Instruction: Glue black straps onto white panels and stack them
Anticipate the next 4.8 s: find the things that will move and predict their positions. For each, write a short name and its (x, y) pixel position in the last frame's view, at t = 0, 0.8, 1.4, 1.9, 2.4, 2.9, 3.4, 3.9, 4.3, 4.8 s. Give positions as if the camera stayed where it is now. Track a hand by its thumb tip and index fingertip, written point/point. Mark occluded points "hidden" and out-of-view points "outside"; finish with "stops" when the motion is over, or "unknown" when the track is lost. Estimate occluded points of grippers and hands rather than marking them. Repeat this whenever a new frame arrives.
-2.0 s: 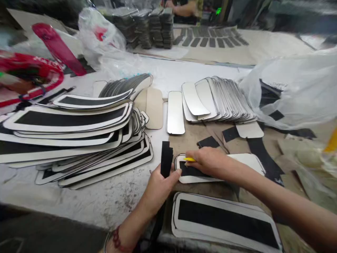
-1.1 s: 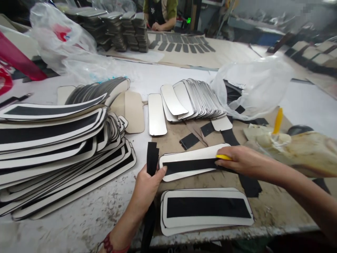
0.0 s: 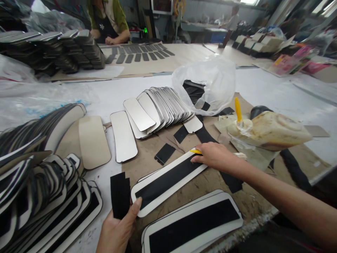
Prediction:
yellow-handled glue brush: (198, 152) (202, 154) (202, 155) (211, 159) (228, 180) (270, 233) (254, 191) (172, 189) (176, 180) (211, 162)
bunch of black straps: (120, 197) (122, 198) (118, 202) (111, 211) (85, 230) outside (97, 236) (116, 206) (117, 203) (118, 202)
white panel: (170, 181) (170, 181) (170, 181) (169, 191) (174, 199) (197, 229) (195, 235) stops
black strap: (170, 181) (171, 180) (170, 182) (169, 187) (174, 195) (195, 223) (195, 234) stops
left hand: (142, 196)/(135, 202) (140, 200)/(137, 200) (138, 203)/(133, 203) (133, 212)/(127, 212) (114, 231)/(113, 226) outside/(125, 237) (123, 233)/(120, 232) (132, 208)/(132, 208) (132, 206)/(132, 207) (134, 204)/(135, 205)
right hand: (192, 158)/(198, 156) (200, 154)/(202, 153) (197, 154)/(198, 150) (210, 157)/(203, 151) unknown

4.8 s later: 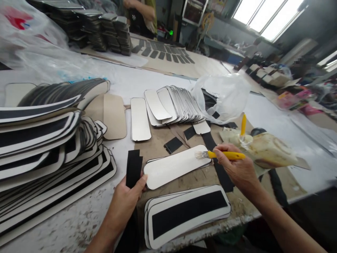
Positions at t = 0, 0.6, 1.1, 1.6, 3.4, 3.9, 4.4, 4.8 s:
yellow-handled glue brush: (220, 155) (183, 174) (214, 162) (249, 163) (247, 204) (209, 164) (161, 164) (159, 164)
bunch of black straps: (134, 170) (134, 171) (134, 171) (130, 169) (202, 239) (125, 182) (134, 173) (134, 170)
black strap: hidden hidden hidden hidden (217, 197) (219, 181) (190, 175) (188, 174)
right hand: (217, 151)/(215, 152) (183, 167)/(182, 168) (211, 160)/(209, 160) (242, 159)/(237, 157) (241, 166)/(225, 168) (197, 168)/(203, 172) (158, 171)/(160, 171) (157, 169)/(159, 169)

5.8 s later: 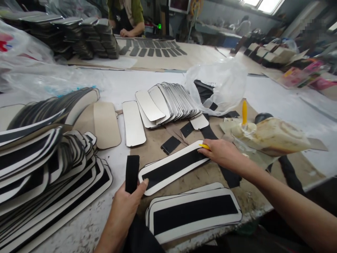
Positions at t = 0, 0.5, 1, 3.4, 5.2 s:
yellow-handled glue brush: (206, 147) (200, 145) (199, 145) (238, 172) (234, 153)
bunch of black straps: (132, 175) (133, 174) (134, 173) (90, 203) hidden
white panel: (174, 167) (174, 167) (174, 167) (173, 180) (168, 189)
black strap: (174, 167) (173, 168) (173, 167) (173, 178) (166, 186)
left hand: (149, 179)/(142, 187) (151, 179)/(139, 191) (151, 178)/(140, 191) (114, 202)/(114, 198) unknown
right hand: (199, 149)/(205, 149) (197, 148)/(201, 145) (196, 148)/(200, 146) (217, 155)/(220, 149) (215, 152)/(228, 160)

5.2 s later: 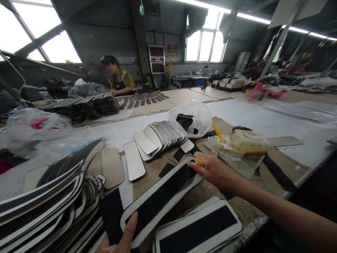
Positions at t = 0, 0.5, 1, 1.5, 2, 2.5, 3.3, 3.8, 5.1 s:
yellow-handled glue brush: (200, 162) (203, 160) (213, 176) (213, 172) (219, 172) (222, 177) (231, 198) (243, 216) (247, 134)
bunch of black straps: hidden hidden (117, 211) (120, 212) (120, 210) (121, 215) (124, 244) hidden hidden
white panel: (161, 197) (163, 198) (170, 198) (177, 184) (174, 189) (180, 188) (185, 215) (193, 225) (201, 231)
black strap: (161, 197) (163, 198) (170, 198) (177, 183) (174, 189) (180, 188) (185, 214) (193, 223) (202, 230)
right hand: (189, 164)/(198, 167) (192, 168)/(197, 168) (196, 163)/(199, 166) (197, 161)/(202, 166) (200, 165)/(205, 169) (205, 164)/(211, 168) (212, 187)/(216, 191) (221, 197)/(231, 203) (247, 122)/(244, 133)

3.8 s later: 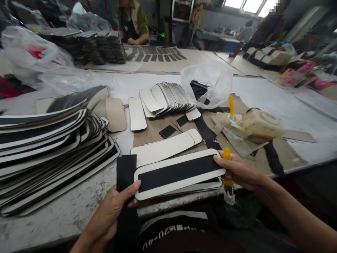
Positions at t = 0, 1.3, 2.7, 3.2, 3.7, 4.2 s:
yellow-handled glue brush: (228, 176) (271, 109) (205, 132) (177, 140) (200, 130) (195, 126)
bunch of black straps: hidden hidden (130, 152) (130, 154) (129, 154) (121, 154)
white panel: (180, 173) (185, 178) stops
black strap: (180, 172) (185, 178) stops
right hand: (214, 158)/(221, 165) (282, 93)/(266, 109) (199, 126)/(198, 134) (175, 133)/(176, 137) (197, 128)/(198, 131) (183, 124)/(183, 132)

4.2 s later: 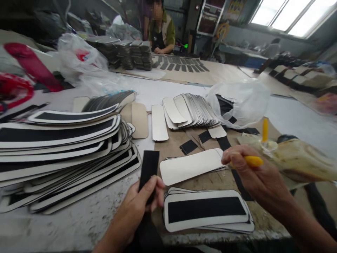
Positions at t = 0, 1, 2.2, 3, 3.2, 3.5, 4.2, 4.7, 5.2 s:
yellow-handled glue brush: (245, 162) (223, 183) hidden (174, 163) (172, 164) (171, 165) (213, 154) (210, 152) (231, 148)
bunch of black straps: (149, 172) (179, 189) (175, 205) (151, 169) (152, 167) (155, 165) (151, 168) stops
white panel: (192, 166) (192, 166) (192, 166) (191, 164) (191, 163) (193, 162) (187, 167) (185, 168) (189, 166)
black strap: hidden hidden hidden (203, 180) (203, 181) (205, 182) (186, 167) (184, 169) (188, 167)
left hand: (157, 177)/(162, 189) (190, 199)/(191, 204) (185, 211)/(185, 217) (160, 172)/(159, 183) (161, 171)/(159, 181) (165, 169)/(161, 177) (164, 171)/(156, 180) stops
right hand: (229, 155)/(224, 162) (207, 163)/(200, 160) unknown

